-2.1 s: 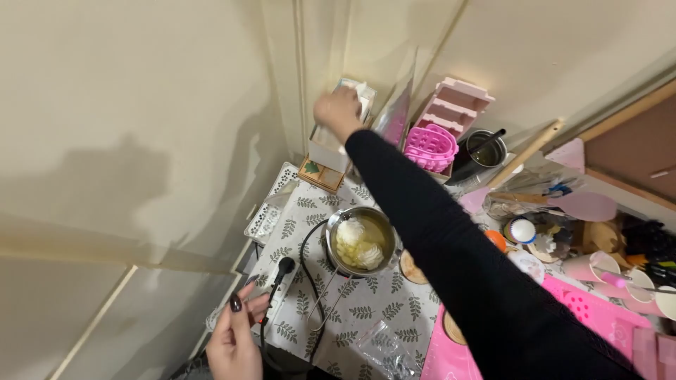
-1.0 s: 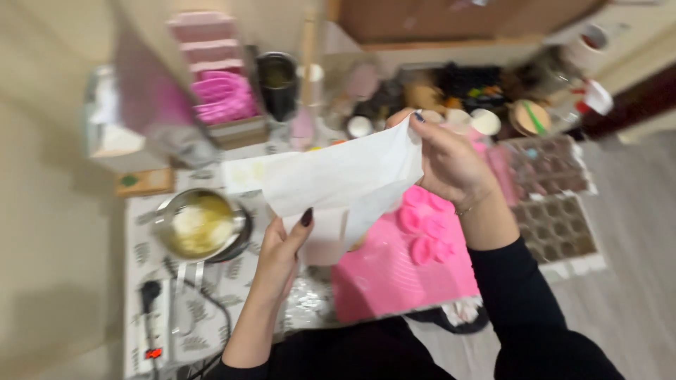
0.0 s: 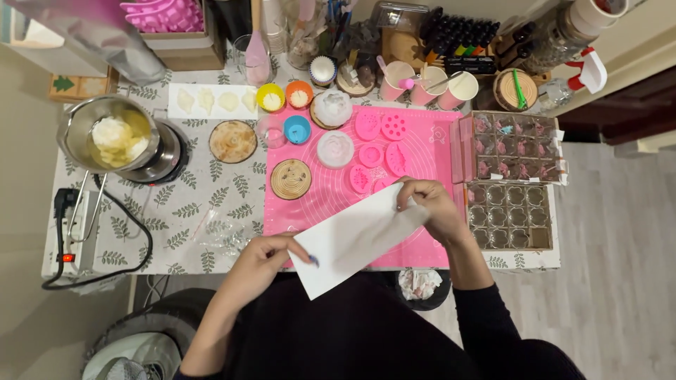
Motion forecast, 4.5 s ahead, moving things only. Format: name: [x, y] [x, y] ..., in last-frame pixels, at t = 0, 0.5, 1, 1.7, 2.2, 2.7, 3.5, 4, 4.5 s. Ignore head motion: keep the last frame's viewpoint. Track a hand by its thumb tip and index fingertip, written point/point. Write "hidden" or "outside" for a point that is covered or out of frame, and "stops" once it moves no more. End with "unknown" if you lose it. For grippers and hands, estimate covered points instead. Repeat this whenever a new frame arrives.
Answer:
white paper towel: [357, 239] [310, 213] [286, 232] [263, 225] [234, 197] stops
small clear plastic bag: [225, 234] [225, 234] [225, 234] [225, 234] [196, 223] [216, 231] [191, 218] [311, 133] [462, 14]
left hand: [289, 257]/[307, 259] [293, 206]/[305, 209] [231, 225]/[249, 224] [226, 216]/[236, 214] [188, 238]/[166, 224] [197, 236]/[186, 231] [168, 217]/[173, 208] [300, 128]/[302, 124] outside
right hand: [404, 199]/[402, 208] [338, 157]/[316, 153] [283, 209]/[279, 212] [262, 203]/[259, 206] [228, 185]/[231, 182] [229, 182]/[231, 181] [206, 192]/[201, 181] [327, 118]/[320, 115] outside

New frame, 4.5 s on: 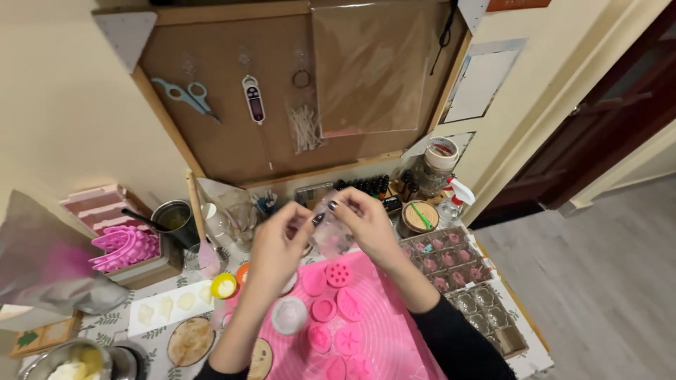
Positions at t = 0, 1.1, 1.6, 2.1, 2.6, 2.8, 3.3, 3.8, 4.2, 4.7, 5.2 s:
small clear plastic bag: [332, 230] [308, 86] [306, 96] [296, 138] stops
green-handled needle tool: hidden hidden hidden hidden hidden hidden hidden hidden [316, 254] [258, 365] outside
left hand: [312, 221]/[310, 217] [289, 76]/[287, 71] [286, 84]/[283, 81] [279, 216]/[276, 215] [255, 323]/[257, 314] [275, 303]/[256, 289] [265, 313]/[261, 303] [245, 333]/[242, 324] [270, 338]/[267, 316] [231, 366]/[242, 352] outside
right hand: [335, 205]/[331, 206] [318, 72]/[320, 66] [313, 83]/[314, 76] [343, 168]/[344, 164] [370, 255]/[370, 250] [373, 245]/[371, 244] [297, 229]/[295, 223] [259, 222]/[258, 220] [319, 248]/[310, 249] [298, 361]/[297, 369] outside

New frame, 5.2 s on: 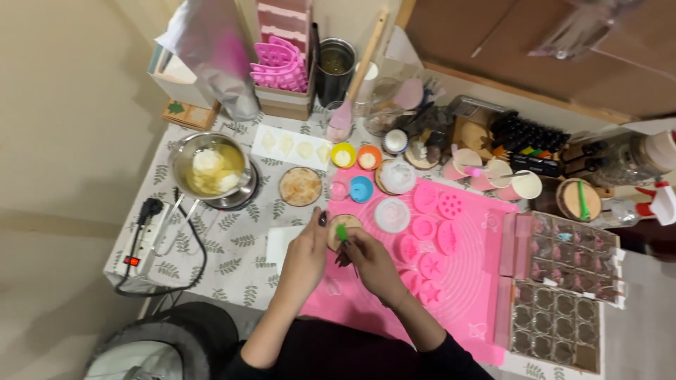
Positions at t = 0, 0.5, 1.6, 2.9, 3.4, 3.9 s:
green-handled needle tool: [341, 232] [362, 219] [262, 136] [362, 209] [408, 245] [396, 288]
white wax seashell: [268, 141] [268, 141] [272, 145] [349, 229] [344, 219] [350, 219]
left hand: [323, 226]/[318, 210] [318, 193]/[314, 181] [237, 260]/[231, 236] [340, 238]/[349, 201] [333, 228]/[349, 222] [336, 230]/[357, 225]
right hand: [342, 248]/[332, 241] [364, 230]/[358, 223] [253, 146]/[264, 139] [360, 221]/[347, 212] [409, 233]/[393, 224] [390, 270]/[369, 257]

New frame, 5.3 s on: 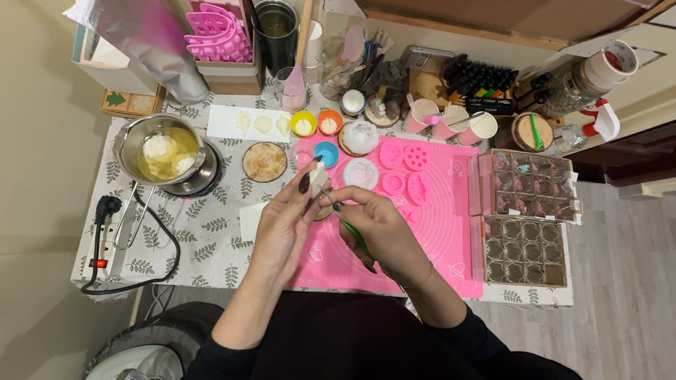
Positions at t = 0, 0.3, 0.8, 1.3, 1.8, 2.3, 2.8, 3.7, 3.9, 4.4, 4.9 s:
green-handled needle tool: [353, 233] [351, 231] [353, 226] [341, 219] [333, 206] [330, 205] [330, 205] [340, 225] [335, 219] hidden hidden
white wax seashell: [317, 178] [317, 180] [317, 177] [318, 175] [321, 173] [318, 174] [316, 177] [314, 181] [312, 178] [332, 186] [326, 183]
left hand: [304, 186]/[315, 166] [305, 188]/[316, 168] [307, 189]/[317, 167] [306, 185]/[315, 165] [310, 183]/[319, 162] [306, 184]/[315, 163] [308, 189]/[316, 166] [308, 194]/[314, 168] [310, 195]/[304, 159] [334, 202]/[326, 162] [330, 200]/[325, 168]
right hand: [342, 212]/[323, 208] [341, 212]/[324, 208] [340, 206]/[325, 205] [334, 203]/[322, 201] [331, 202]/[326, 201] [329, 199]/[321, 199] [328, 202]/[319, 201] [325, 197]/[317, 201] [335, 202]/[324, 203] [344, 202]/[332, 178] [341, 194]/[327, 182]

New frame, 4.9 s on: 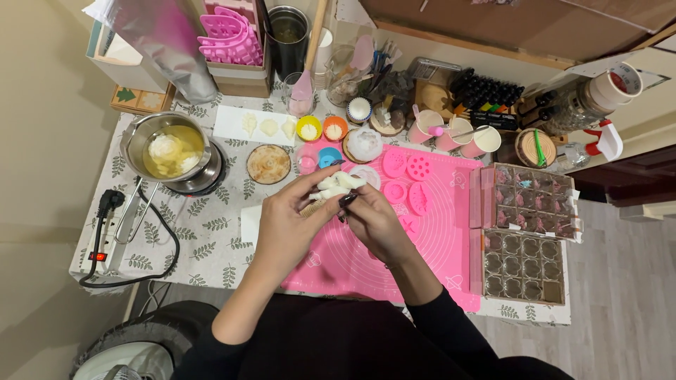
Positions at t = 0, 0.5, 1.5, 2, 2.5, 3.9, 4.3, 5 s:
green-handled needle tool: hidden hidden [151, 164] [158, 155] [156, 131] [205, 126] [189, 130] [183, 132]
white wax seashell: [338, 186] [332, 185] [124, 145] [127, 146] [133, 134] [146, 138] stops
left hand: [342, 203]/[339, 171] [332, 200]/[329, 165] [120, 167]/[121, 142] [109, 145]/[131, 135] [129, 123]/[143, 120] [126, 125]/[127, 116] [124, 160]/[103, 140] [237, 220]/[226, 214]
right hand: [350, 198]/[337, 184] [346, 196]/[334, 186] [136, 156]/[127, 159] [138, 145]/[129, 149] [147, 131]/[137, 130] [193, 130]/[194, 128] [190, 135]/[189, 129] [183, 138]/[180, 126]

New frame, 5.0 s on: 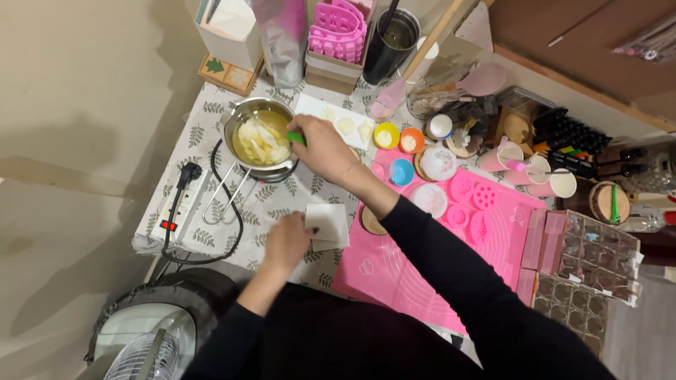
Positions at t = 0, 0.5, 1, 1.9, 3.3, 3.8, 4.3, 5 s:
green-handled needle tool: [296, 137] [288, 138] [285, 131] [324, 133] [344, 142] [347, 144] [371, 211] [368, 242]
left hand: [313, 228]/[302, 219] [256, 144]/[251, 118] [261, 138]/[262, 128] [260, 136]/[258, 130] [252, 144]/[256, 131] [256, 140]/[257, 129] [317, 189]/[320, 187] [314, 231]/[306, 222]
right hand: [295, 144]/[293, 131] [293, 146]/[283, 130] [293, 141]/[281, 126] [323, 141]/[317, 126] [342, 148]/[337, 134] [345, 151]/[342, 136] [368, 215]/[366, 205] [371, 245]/[366, 239]

